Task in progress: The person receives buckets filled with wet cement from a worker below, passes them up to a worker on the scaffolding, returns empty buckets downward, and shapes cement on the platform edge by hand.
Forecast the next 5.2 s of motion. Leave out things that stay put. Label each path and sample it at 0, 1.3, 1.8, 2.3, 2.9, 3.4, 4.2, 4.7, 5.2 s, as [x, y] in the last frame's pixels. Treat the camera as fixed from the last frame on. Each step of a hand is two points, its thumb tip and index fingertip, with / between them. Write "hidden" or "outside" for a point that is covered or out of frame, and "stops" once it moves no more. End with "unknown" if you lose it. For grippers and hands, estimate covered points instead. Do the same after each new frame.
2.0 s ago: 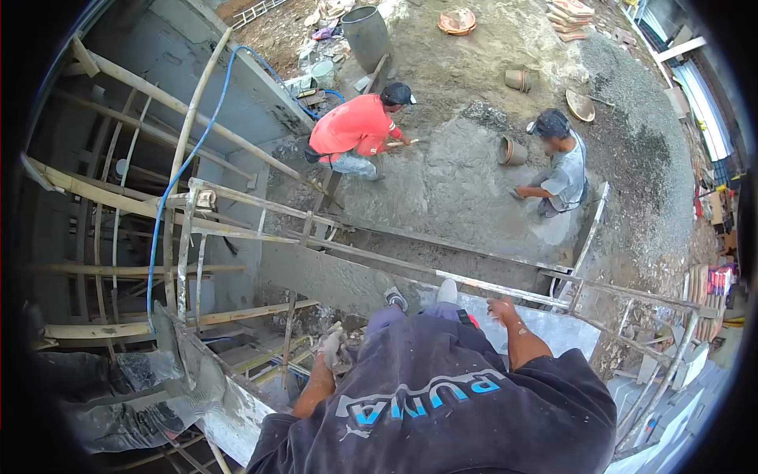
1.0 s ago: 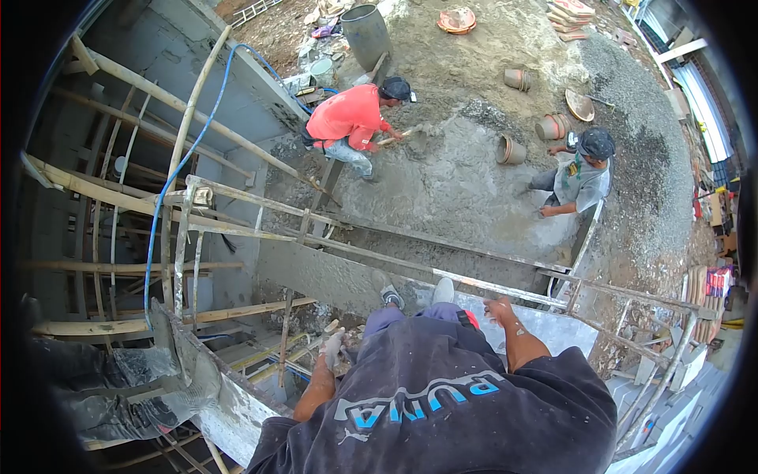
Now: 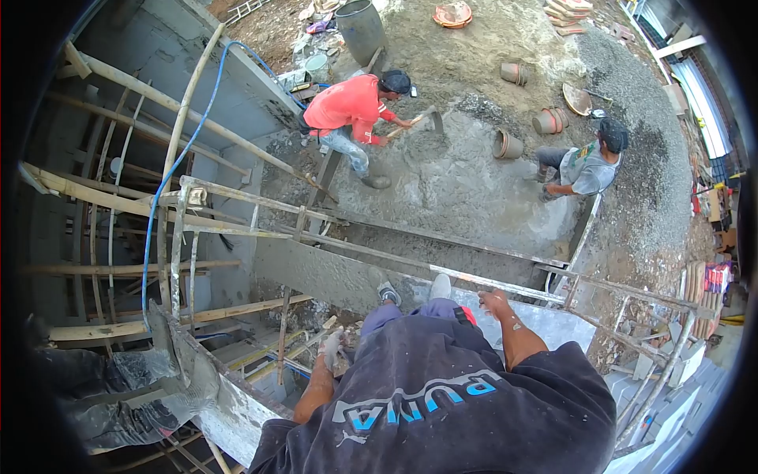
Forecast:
right hand: [479, 294]/[480, 300] [477, 287]/[478, 290] [476, 287]/[477, 291] stops

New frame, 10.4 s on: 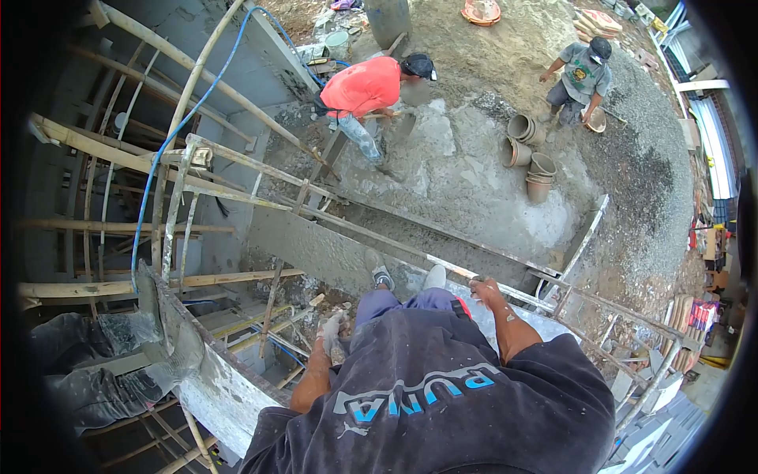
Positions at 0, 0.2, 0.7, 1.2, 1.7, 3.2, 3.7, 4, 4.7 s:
left hand: [339, 310]/[344, 317] [340, 311]/[344, 317] [341, 311]/[345, 316] [330, 294]/[325, 293] [241, 295]/[225, 293] [233, 415]/[235, 419] [234, 416]/[237, 420] [238, 425]/[240, 426] [240, 424]/[240, 422]
right hand: [470, 283]/[475, 284] [471, 283]/[475, 286] [475, 284]/[475, 287] [441, 271]/[445, 271] [295, 269]/[298, 244] [242, 413]/[236, 409] stops

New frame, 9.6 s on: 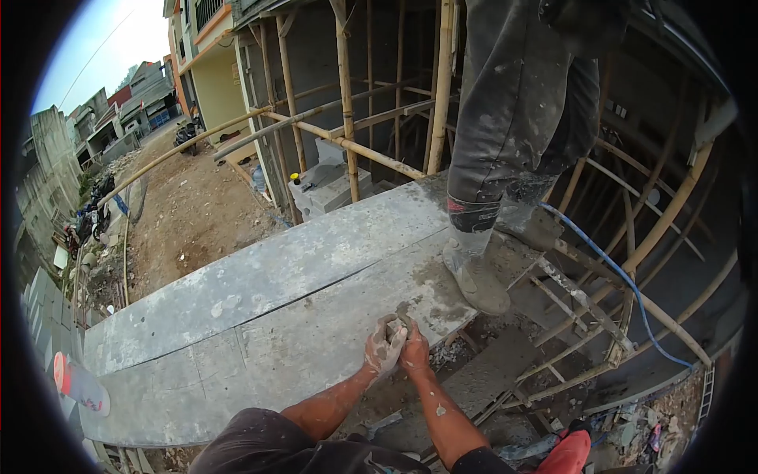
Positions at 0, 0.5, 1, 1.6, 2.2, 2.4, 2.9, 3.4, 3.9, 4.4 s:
left hand: [404, 331]/[394, 319] [395, 329]/[385, 313] [384, 327]/[378, 312] [387, 330]/[381, 312] [391, 330]/[383, 311] [391, 329]/[382, 310] [391, 328]/[382, 310] [390, 326]/[382, 309] [389, 321]/[381, 307] [389, 319]/[382, 305]

